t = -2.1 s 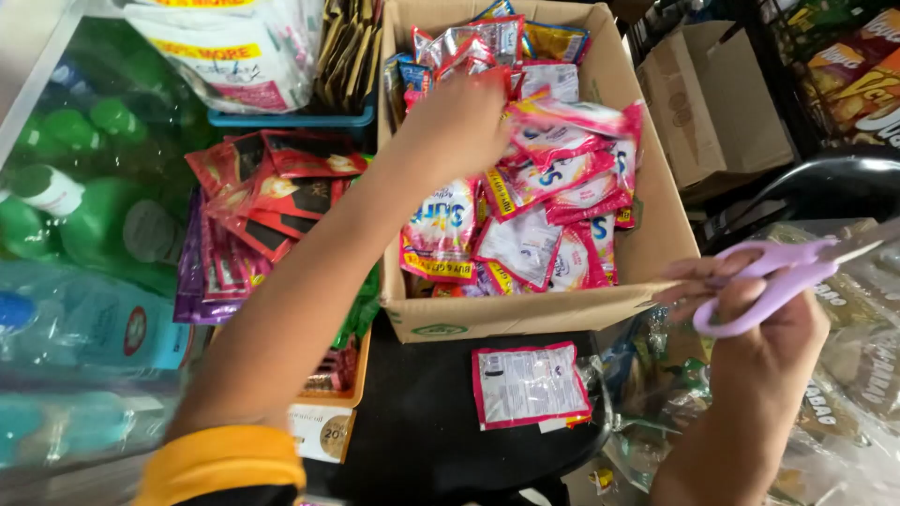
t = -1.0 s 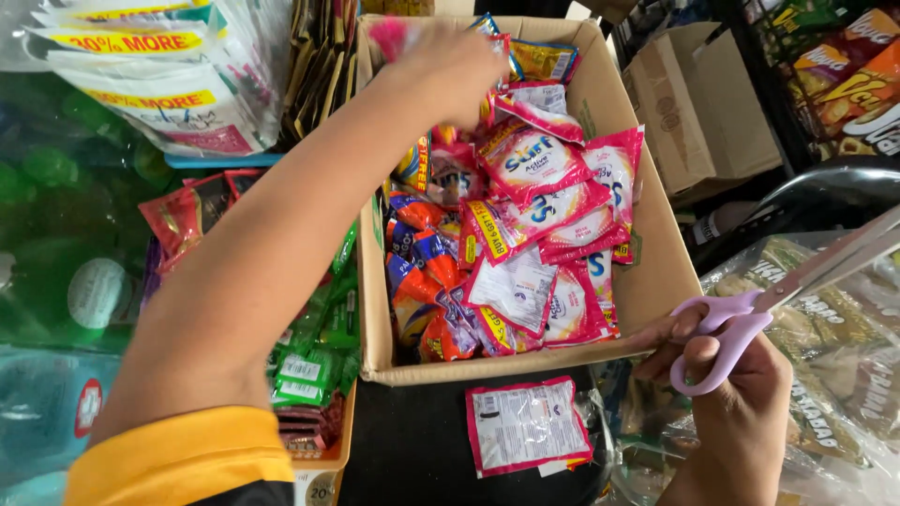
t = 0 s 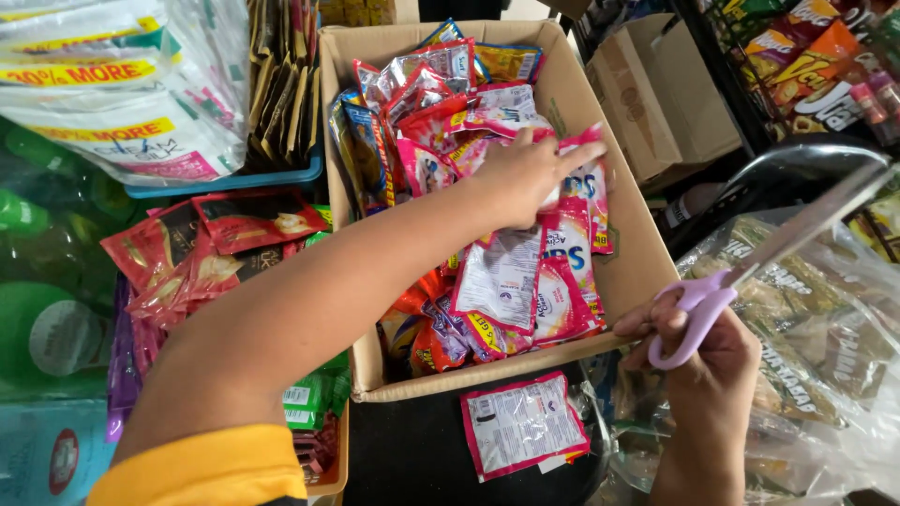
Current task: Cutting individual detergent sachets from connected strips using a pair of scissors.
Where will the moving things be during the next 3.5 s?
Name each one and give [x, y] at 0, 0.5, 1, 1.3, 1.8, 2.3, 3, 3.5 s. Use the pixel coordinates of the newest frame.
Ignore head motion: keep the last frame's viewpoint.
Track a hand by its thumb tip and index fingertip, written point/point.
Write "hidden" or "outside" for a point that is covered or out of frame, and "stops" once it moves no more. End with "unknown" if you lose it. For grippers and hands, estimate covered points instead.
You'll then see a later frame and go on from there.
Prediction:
loose pink Surf sachet: [485, 155] [436, 115] [386, 150] stops
pink Surf Active Clean sachet: [584, 183] [584, 175] [574, 194] [424, 40] [428, 80] stops
left hand: [526, 222]/[609, 137] [538, 218]/[594, 147] [559, 229]/[559, 189] [482, 94]/[477, 48] [529, 191]/[531, 182] [555, 183]/[556, 173] [514, 161]/[526, 137] [487, 183]/[499, 168]

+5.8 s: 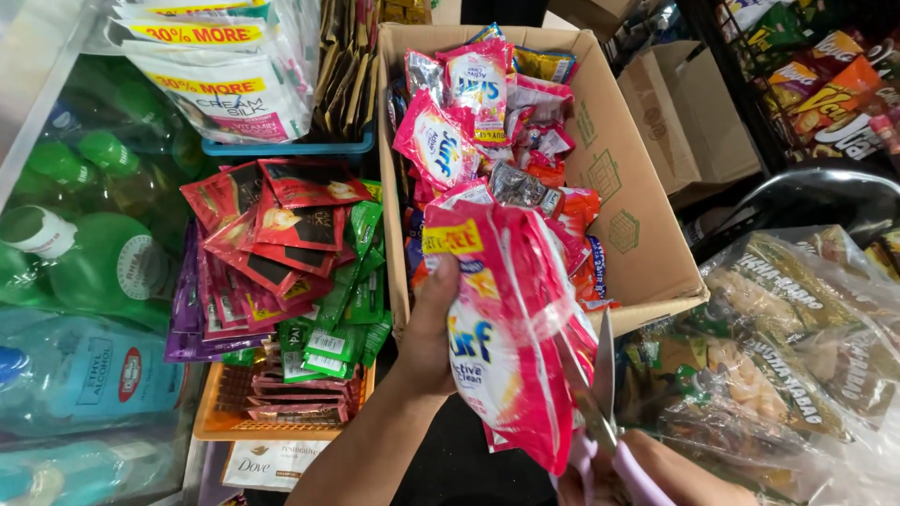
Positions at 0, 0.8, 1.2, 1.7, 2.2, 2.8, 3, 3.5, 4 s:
lilac-handled scissors: hidden [579, 408] [760, 474] [743, 313] [806, 437] [636, 412] [617, 400] [861, 427] [727, 207]
long strip of pink Surf sachets: [506, 320] [517, 336] [519, 292] [566, 279] [547, 299] [566, 306] [568, 307] [566, 305] [569, 262]
left hand: [441, 258]/[507, 251] [452, 267]/[517, 253] [437, 245]/[498, 233] [530, 291]/[524, 222] [482, 249]/[507, 210] [542, 282]/[519, 194] [541, 282]/[518, 197] [536, 277]/[505, 196] [506, 213]/[540, 194]

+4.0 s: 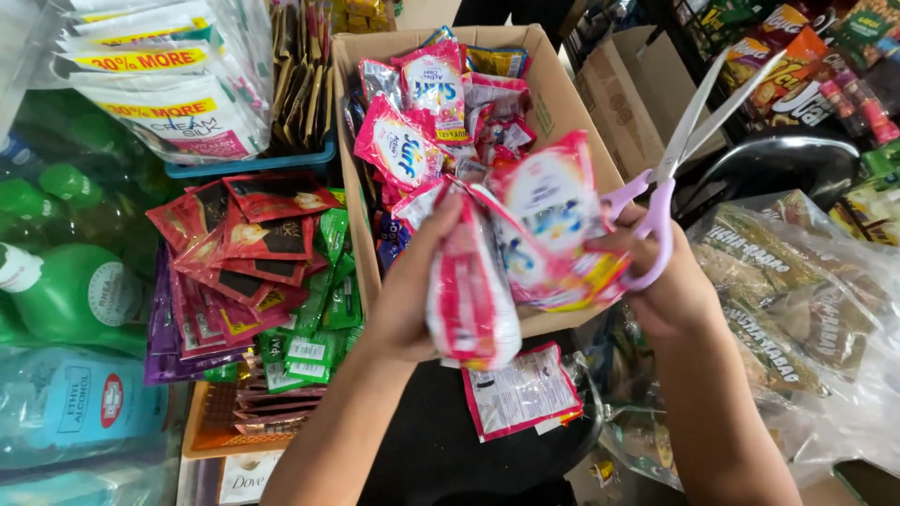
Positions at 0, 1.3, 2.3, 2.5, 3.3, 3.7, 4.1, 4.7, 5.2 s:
lilac-handled scissors: [664, 176] [711, 282] [465, 410] [450, 401] [432, 389] [421, 390] [409, 394] [393, 389] [381, 384]
long strip of pink Surf sachets: [520, 246] [565, 244] [411, 298] [408, 296] [393, 300] [389, 299] [380, 300] [377, 295] [371, 298]
single cut pink Surf sachet: hidden hidden [322, 404] [317, 408] [296, 418] [299, 425] [299, 452] [291, 450] [282, 455]
left hand: [444, 204]/[483, 183] [534, 263]/[524, 244] [265, 436]/[264, 392] [261, 438]/[262, 398] [246, 447]/[250, 408] [244, 455]/[249, 414] [242, 488]/[232, 435] [230, 487]/[222, 442] [227, 489]/[217, 448]
right hand: [607, 246]/[593, 215] [578, 298]/[605, 239] [496, 465]/[465, 461] [470, 459]/[453, 456] [450, 444]/[465, 450] [453, 441]/[467, 454] [450, 434]/[451, 462] [428, 436]/[442, 452] [413, 429]/[434, 448]

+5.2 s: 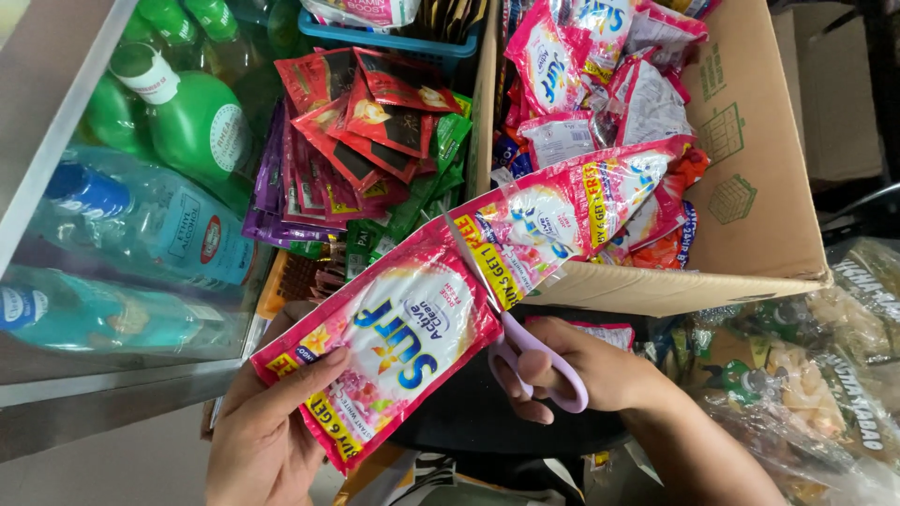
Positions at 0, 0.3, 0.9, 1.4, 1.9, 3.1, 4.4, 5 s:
lilac-handled scissors: [502, 315] [493, 305] [483, 299] [490, 300] [509, 319] [619, 410] hidden hidden
long strip of pink Surf sachets: [548, 222] [546, 223] [545, 220] [555, 220] [567, 226] [576, 207] stops
single cut pink Surf sachet: [382, 344] [377, 350] [382, 339] [422, 319] [464, 316] [476, 331] [507, 342] [490, 323]
left hand: [329, 356]/[324, 314] [319, 359]/[315, 312] [330, 346]/[327, 299] [386, 307]/[400, 285] [418, 279]/[461, 265] [441, 301]/[464, 293] [489, 332]/[475, 293] [453, 308]/[463, 310]
right hand: [541, 373]/[527, 397] [530, 362]/[519, 390] [512, 344]/[504, 377] [483, 346]/[520, 371] [503, 365]/[525, 338] [601, 424]/[607, 388] [558, 345]/[566, 341] [534, 328]/[534, 320]

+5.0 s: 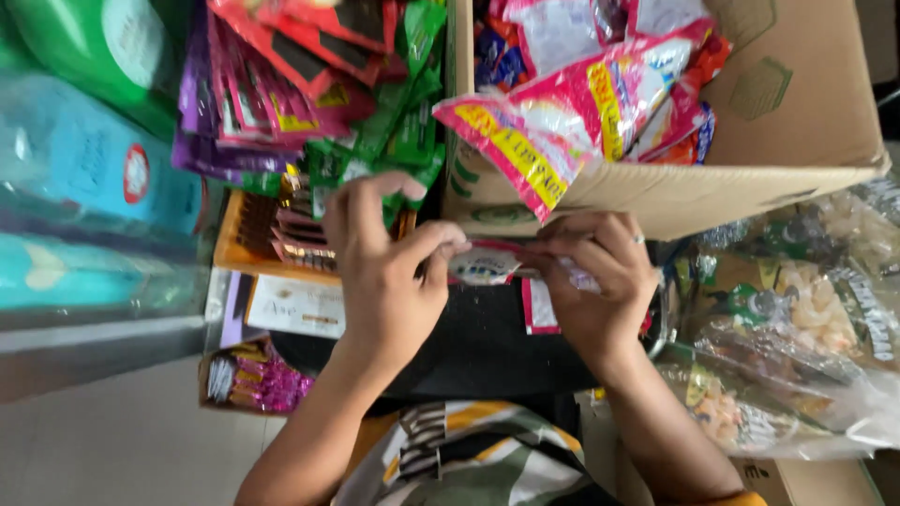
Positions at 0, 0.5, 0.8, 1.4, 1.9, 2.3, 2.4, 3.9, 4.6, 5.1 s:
long strip of pink Surf sachets: [574, 119] [574, 119] [574, 119] [574, 119] [574, 119] [574, 119] [574, 119] [586, 134] [656, 160] [651, 145]
left hand: [442, 244]/[453, 243] [455, 229]/[437, 186] [461, 252]/[436, 223] [734, 326]/[780, 337] [884, 403]/[892, 424] [831, 475]/[895, 432] [833, 474]/[887, 431] [537, 185]/[536, 203] [761, 272]/[732, 252] [762, 243]/[741, 223]
right hand: [536, 262]/[536, 250] [550, 238]/[573, 223] [554, 248]/[576, 242] [698, 410]/[762, 380] [893, 491]/outside outside outside [621, 329]/[644, 295] [733, 287]/[777, 254] [752, 256]/[774, 231]

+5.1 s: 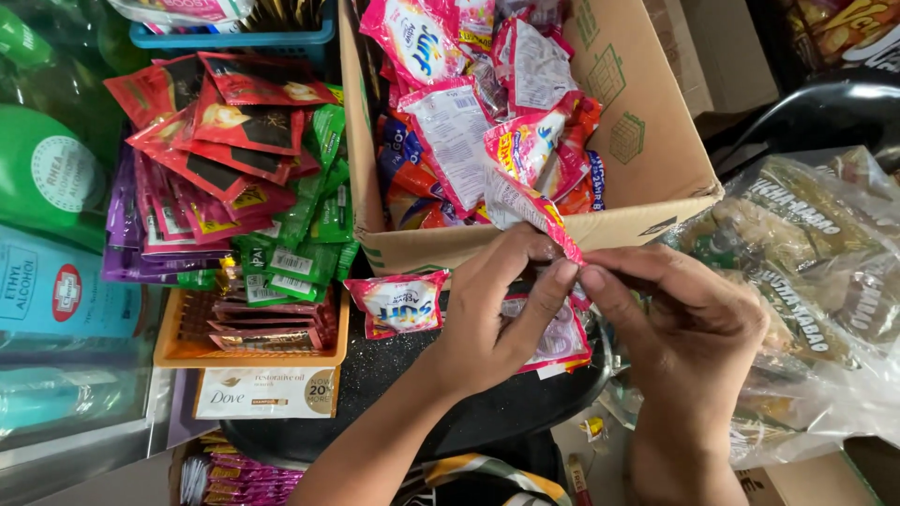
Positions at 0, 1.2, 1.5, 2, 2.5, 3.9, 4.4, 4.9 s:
lilac-handled scissors: [548, 332] [548, 332] [548, 332] [548, 332] [548, 332] [510, 338] [530, 349] [473, 339]
long strip of pink Surf sachets: [532, 194] [530, 195] [537, 203] [544, 174] [532, 105] hidden hidden [463, 122]
left hand: [572, 270]/[561, 256] [572, 286]/[566, 268] [552, 270]/[535, 265] [501, 166]/[484, 115] [579, 172]/[519, 65] unknown
right hand: [587, 278]/[597, 256] [600, 273]/[606, 261] [627, 206]/[637, 206] [580, 200]/[608, 192] [535, 90]/[545, 86] [551, 357]/[539, 333] [558, 369]/[556, 355] [501, 453]/[431, 432]

